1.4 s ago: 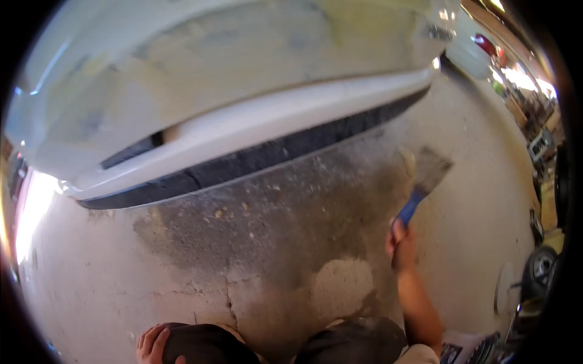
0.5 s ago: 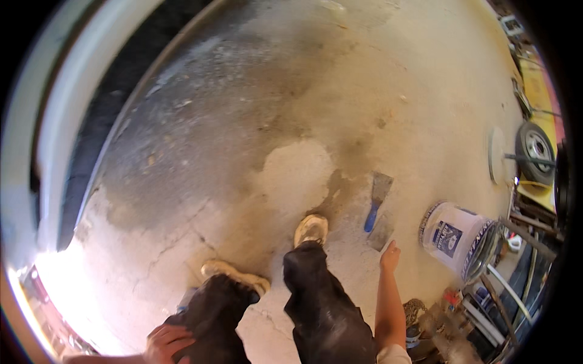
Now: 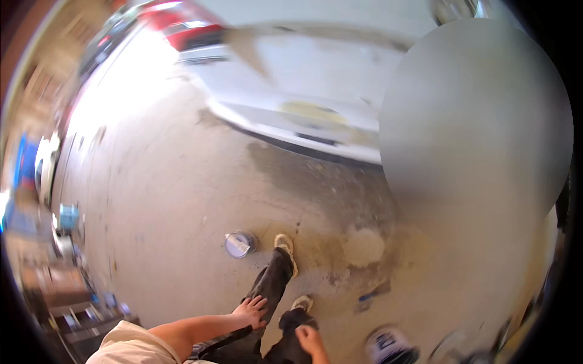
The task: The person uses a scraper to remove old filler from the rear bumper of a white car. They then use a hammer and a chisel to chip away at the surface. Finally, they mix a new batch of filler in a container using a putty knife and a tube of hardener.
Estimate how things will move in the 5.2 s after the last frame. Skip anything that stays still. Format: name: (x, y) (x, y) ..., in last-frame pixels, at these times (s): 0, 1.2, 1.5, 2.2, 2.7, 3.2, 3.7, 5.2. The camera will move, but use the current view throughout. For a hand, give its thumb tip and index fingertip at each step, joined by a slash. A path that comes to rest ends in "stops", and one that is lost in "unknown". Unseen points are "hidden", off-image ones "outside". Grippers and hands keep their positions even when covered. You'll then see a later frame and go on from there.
left hand: (264, 323)/(266, 310) outside/(200, 361) outside outside outside outside outside outside
right hand: (297, 330)/(299, 329) (183, 348)/(190, 341) (166, 332)/(173, 327) (191, 361)/(195, 355) outside/(202, 363) outside/(179, 362) outside outside

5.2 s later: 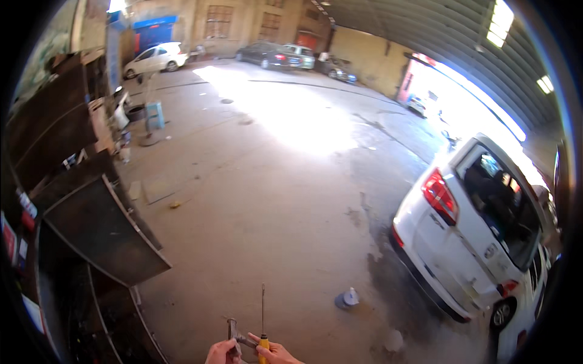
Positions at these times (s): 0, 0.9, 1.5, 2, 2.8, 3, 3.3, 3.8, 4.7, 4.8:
yellow-handled flat screwdriver: (263, 337) (374, 353) (459, 282) (465, 312) (470, 291) (474, 288) (477, 289) stops
claw hammer: (240, 339) (369, 346) (420, 344) (445, 339) (459, 316) (452, 318) (451, 319) (453, 318) (464, 312) (463, 313)
left hand: (233, 341)/(239, 345) (366, 362)/(379, 356) (453, 287)/(457, 278) (459, 311)/(465, 314) (468, 298)/(469, 299) (471, 292)/(473, 294) (475, 295)/(476, 294) stops
right hand: (256, 345)/(251, 346) (371, 353)/(353, 358) (410, 340)/(402, 341) (444, 333)/(441, 333) (461, 309)/(456, 308) (455, 317)/(449, 315) (454, 317)/(447, 318) (455, 317)/(450, 314) (465, 314)/(463, 306) (464, 316)/(463, 308)

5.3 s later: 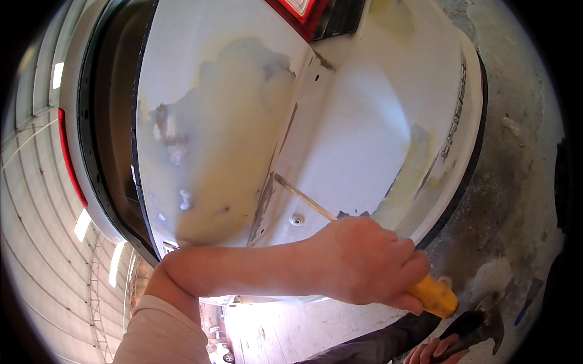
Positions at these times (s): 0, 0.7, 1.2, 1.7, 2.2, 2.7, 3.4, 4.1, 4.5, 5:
yellow-handled flat screwdriver: (384, 257) (389, 253) (385, 254) (386, 249) (386, 248) (385, 252) (383, 242) (387, 246) (394, 259) (397, 327)
claw hammer: (463, 343) (451, 344) (455, 342) (456, 341) (473, 349) (454, 334) (451, 331) (479, 342) (465, 336) (458, 339)
left hand: (407, 306)/(399, 264) (413, 301)/(404, 257) (408, 300)/(401, 259) (413, 296)/(402, 254) (412, 294)/(402, 253) (411, 296)/(401, 256) (413, 288)/(401, 252) (413, 291)/(400, 251) (413, 305)/(404, 269) (363, 289)/(374, 234)
right hand: (470, 351)/(437, 350) (454, 355)/(419, 354) (459, 351)/(424, 352) (458, 351)/(427, 348) (471, 352)/(440, 352) (462, 340)/(431, 348) (459, 337)/(428, 346) (486, 347)/(454, 350) (474, 345)/(442, 330) (424, 345)/(425, 341)

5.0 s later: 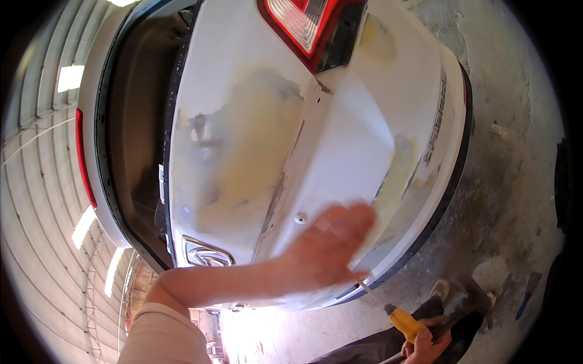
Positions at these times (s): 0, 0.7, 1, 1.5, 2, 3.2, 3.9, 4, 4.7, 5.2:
yellow-handled flat screwdriver: (393, 312) (407, 328) (418, 323) (409, 322) (403, 320) (368, 247) (364, 234) (365, 234) stops
claw hammer: (453, 319) (458, 334) (464, 332) (456, 327) (452, 320) (469, 302) (467, 317) (467, 317) (468, 326) (469, 327)
left hand: (358, 273)/(363, 223) (295, 221)/(284, 174) (297, 218)/(285, 169) (283, 246)/(274, 208) (273, 273)/(264, 246) (391, 280)/(383, 250) (389, 266)/(381, 229) stops
right hand: (420, 327)/(421, 325) (436, 340)/(433, 343) (446, 337)/(440, 342) (440, 333)/(436, 338) (434, 328)/(432, 333) (473, 318)/(441, 301) (464, 333)/(428, 330) (464, 336)/(429, 332) (450, 353)/(421, 343) (449, 352)/(421, 342)

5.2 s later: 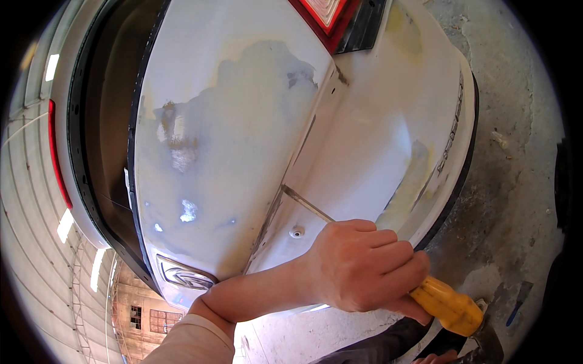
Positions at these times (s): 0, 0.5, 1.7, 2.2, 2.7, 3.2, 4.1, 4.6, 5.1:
yellow-handled flat screwdriver: (394, 268) (398, 276) (396, 268) (393, 317) (450, 344) (473, 353) (475, 357) (472, 355) (455, 349)
claw hammer: (477, 353) (450, 355) (471, 354) (472, 347) (492, 355) hidden hidden hidden (496, 353)
left hand: (413, 307)/(411, 263) (413, 315)/(413, 268) (410, 305)/(407, 262) (397, 349)/(403, 320) (306, 228)/(292, 178) (285, 228)/(281, 178) unknown
right hand: outside (454, 351)/(427, 359) outside (442, 358)/(445, 339) (469, 362)/(471, 358) outside unknown

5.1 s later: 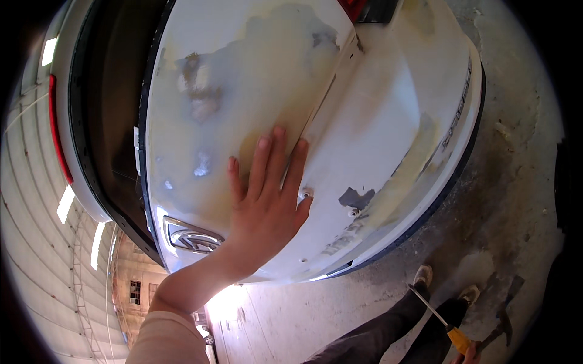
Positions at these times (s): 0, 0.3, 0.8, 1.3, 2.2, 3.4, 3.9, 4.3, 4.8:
blue-handled putty knife: (511, 294) (511, 294) (511, 294) (511, 294) (511, 294) (511, 294) (511, 294) (511, 294) (520, 287)
yellow-handled flat screwdriver: (450, 329) (444, 324) (458, 322) (452, 327) outside (419, 361) outside outside hidden
claw hammer: (488, 339) (487, 334) (485, 330) (482, 327) outside (434, 358) (420, 351) (428, 349) (428, 349)
left hand: (305, 199)/(300, 146) (290, 226)/(287, 180) (273, 86)/(211, 23) (265, 168)/(209, 115) outside outside outside outside outside/(395, 363)
right hand: (471, 346)/(468, 345) (471, 339)/(464, 339) (484, 344)/(474, 352) (484, 354)/(479, 358) outside (425, 360)/(428, 360) (419, 355)/(421, 351) (452, 341)/(458, 336) (514, 298)/(523, 297)

